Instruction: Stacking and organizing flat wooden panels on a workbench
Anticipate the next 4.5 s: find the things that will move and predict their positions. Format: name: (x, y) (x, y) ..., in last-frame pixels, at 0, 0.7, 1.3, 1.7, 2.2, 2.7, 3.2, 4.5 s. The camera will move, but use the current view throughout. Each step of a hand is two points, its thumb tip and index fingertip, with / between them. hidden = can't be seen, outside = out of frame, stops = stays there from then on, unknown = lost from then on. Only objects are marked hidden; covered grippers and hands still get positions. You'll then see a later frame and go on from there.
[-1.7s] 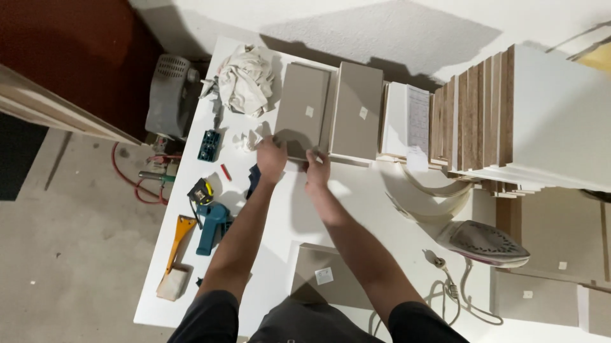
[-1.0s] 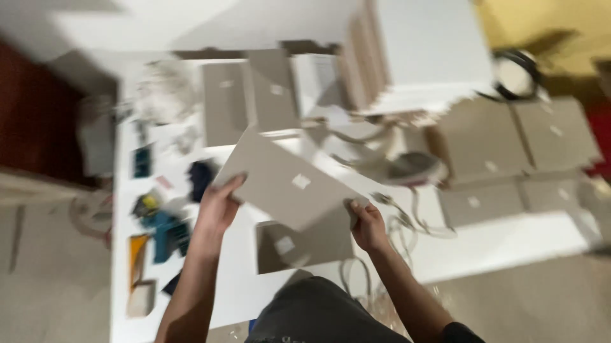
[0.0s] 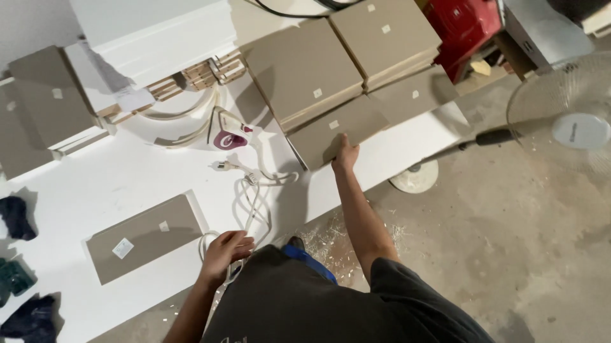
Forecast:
taupe panel with sticker: (19, 131) (19, 131) (3, 127) (16, 120) outside (181, 217) (395, 121) (418, 86)
left hand: (243, 231)/(245, 232) (146, 244)/(152, 242) (27, 173)/(18, 170) (25, 155)/(24, 162) outside (125, 251)/(135, 234) (314, 204)/(311, 198) (274, 210)/(270, 210)
right hand: (345, 130)/(352, 137) (318, 148)/(325, 159) (31, 179)/(60, 162) (32, 153)/(54, 146) (47, 169)/(55, 160) (269, 175)/(232, 171) (399, 134)/(397, 139) (412, 94)/(414, 102)

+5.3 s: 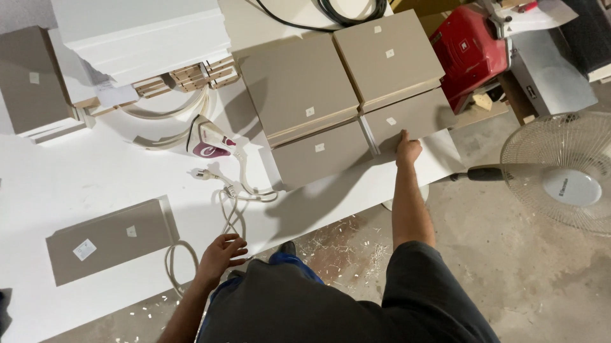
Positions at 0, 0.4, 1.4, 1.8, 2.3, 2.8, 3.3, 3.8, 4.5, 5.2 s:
taupe panel with sticker: (31, 80) (31, 80) (17, 74) (21, 91) (43, 204) (83, 227) (80, 232) (80, 232) (80, 232) hidden
left hand: (241, 240)/(240, 237) (191, 242)/(190, 242) (26, 120)/(29, 121) (26, 136)/(36, 139) outside/(2, 199) (48, 234)/(42, 250) (31, 118)/(38, 125) (9, 172)/(20, 168) (39, 230)/(37, 239) (12, 120)/(22, 133)
right hand: (406, 129)/(406, 141) (334, 156)/(327, 159) (57, 125)/(76, 112) (54, 129)/(69, 132) (104, 211)/(123, 195) (138, 205)/(151, 193) (59, 126)/(76, 120) (48, 164)/(70, 153) (128, 207)/(145, 198) (60, 132)/(79, 127)

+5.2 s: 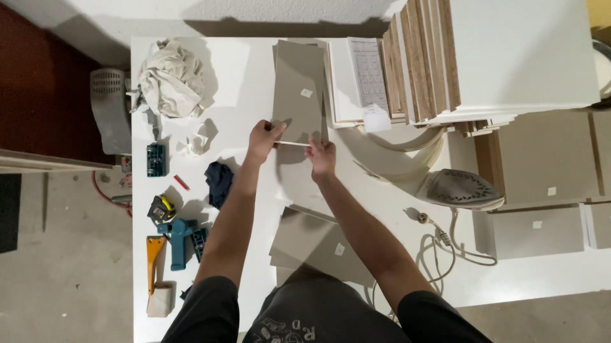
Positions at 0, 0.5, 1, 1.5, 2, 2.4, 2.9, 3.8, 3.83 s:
taupe panel with sticker: (299, 93) (322, 228) (326, 251) (331, 256) stops
taupe panel with sticker: hidden (305, 98) (305, 98) (298, 98) (300, 118) (355, 228) outside (556, 245) (553, 239)
left hand: (285, 125)/(273, 132) (271, 219)/(264, 207) (276, 240)/(271, 237) (281, 141)/(280, 148) (290, 172)/(280, 154) (337, 270)/(328, 240) (438, 314)/(431, 305) (516, 253)/(496, 237) (513, 252)/(492, 237)
right hand: (309, 142)/(319, 139) (360, 244)/(356, 231) (370, 255)/(372, 249) (312, 144)/(316, 141) (325, 172)/(329, 157) (360, 250)/(359, 234) outside outside (609, 253)/outside

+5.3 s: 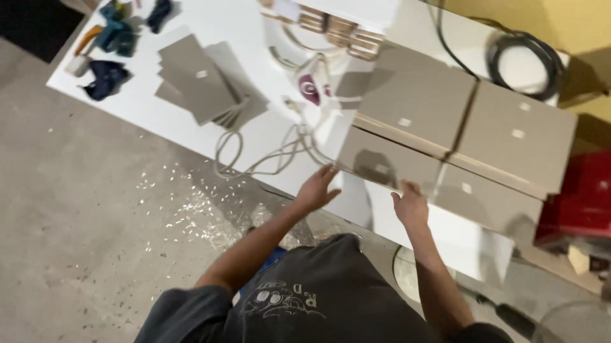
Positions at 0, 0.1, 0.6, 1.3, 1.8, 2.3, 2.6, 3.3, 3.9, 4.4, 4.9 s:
taupe panel with sticker: (198, 79) (198, 79) (198, 79) (199, 77) (168, 57) (49, 49) (14, 42) (76, 49) (88, 53) (66, 53) (70, 63)
left hand: (338, 193)/(337, 169) (310, 203)/(309, 188) (168, 190)/(169, 185) (172, 55)/(170, 51) (133, 11)/(132, 10) (45, 29)/(54, 21) (43, 44)/(56, 31) (89, 60)/(94, 44) (91, 57)/(100, 46) (84, 46)/(98, 35) (87, 45)/(100, 36)
right hand: (389, 196)/(397, 186) (356, 194)/(357, 193) (212, 168)/(215, 177) (210, 103)/(234, 104) (201, 104)/(208, 111) (94, 52)/(89, 40) outside (70, 15)/(61, 15) (89, 20)/(82, 21) outside (75, 1)/(68, 1)

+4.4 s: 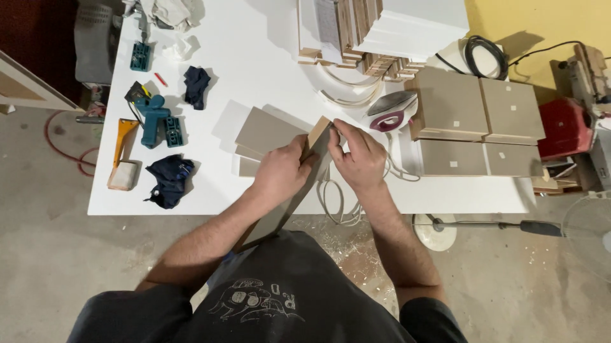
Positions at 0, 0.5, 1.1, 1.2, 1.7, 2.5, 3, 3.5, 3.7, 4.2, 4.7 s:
taupe panel with sticker: (305, 176) (300, 185) (319, 172) (332, 172) (340, 176) (332, 184) (357, 164) (445, 197) (462, 174) (455, 155) (460, 154)
left hand: (314, 162)/(306, 145) (319, 161)/(307, 146) (321, 139)/(322, 123) (324, 136)/(327, 119) (324, 153)/(326, 135) (310, 142)/(314, 129) (339, 139)/(326, 122) (411, 185)/(399, 178) (427, 180)/(419, 183) (424, 170)/(414, 173) (431, 170)/(418, 169)
right hand: (335, 128)/(335, 123) (340, 124)/(334, 127) (365, 132)/(388, 112) (380, 144)/(419, 120) (394, 176)/(425, 153) (383, 179)/(400, 153) (396, 231)/(375, 232) (476, 211)/(476, 218) (494, 173)/(502, 176) (474, 146)/(485, 149) (458, 127)/(466, 117)

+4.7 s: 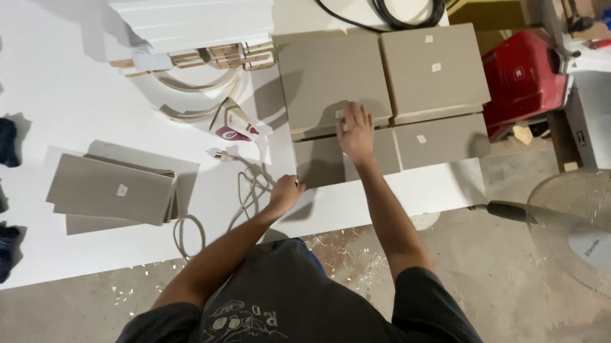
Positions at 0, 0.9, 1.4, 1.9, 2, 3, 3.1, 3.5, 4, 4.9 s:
taupe panel with sticker: (111, 190) (133, 186) (127, 188) (57, 222) (28, 232) outside outside outside outside outside
left hand: (306, 185)/(297, 184) (73, 188)/(64, 184) (53, 193)/(48, 186) outside outside outside outside outside outside outside
right hand: (337, 123)/(346, 108) (166, 214)/(185, 201) (148, 206)/(169, 197) (86, 245)/(98, 244) (68, 255)/(80, 240) outside outside outside outside outside

